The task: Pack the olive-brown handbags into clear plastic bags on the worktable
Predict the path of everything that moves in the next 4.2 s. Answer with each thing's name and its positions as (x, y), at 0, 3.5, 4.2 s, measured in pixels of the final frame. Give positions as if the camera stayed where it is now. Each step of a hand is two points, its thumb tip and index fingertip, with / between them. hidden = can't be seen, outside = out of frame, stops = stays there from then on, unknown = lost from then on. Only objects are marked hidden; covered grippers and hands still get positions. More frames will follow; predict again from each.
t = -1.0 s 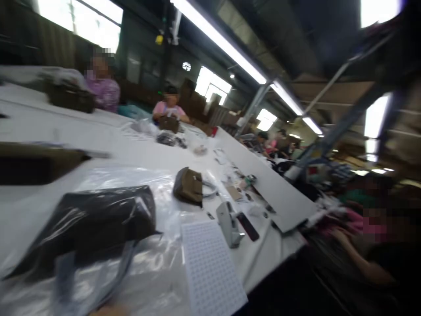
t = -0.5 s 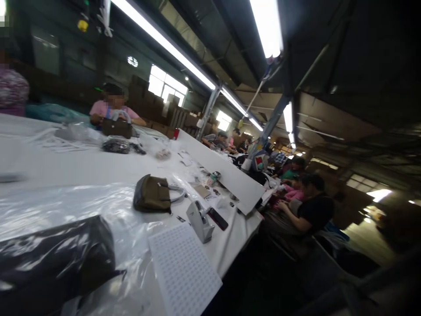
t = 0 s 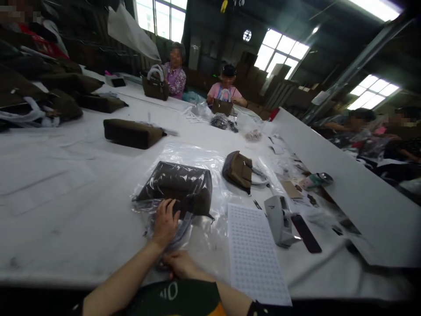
olive-brown handbag with grey handles: (176, 188) (183, 190) (177, 197)
clear plastic bag: (174, 200) (174, 202) (168, 214)
left hand: (179, 209)/(176, 200) (152, 246)/(160, 245) (125, 253)/(130, 252)
right hand: (160, 254)/(161, 267) (192, 224)/(189, 241) (170, 214)/(170, 211)

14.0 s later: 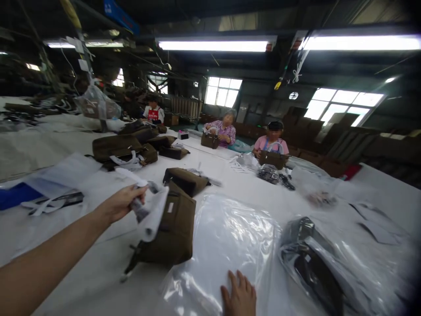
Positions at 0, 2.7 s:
olive-brown handbag with wrapped handles and tag: (168, 228) outside
right hand: (225, 285)/(229, 272) outside

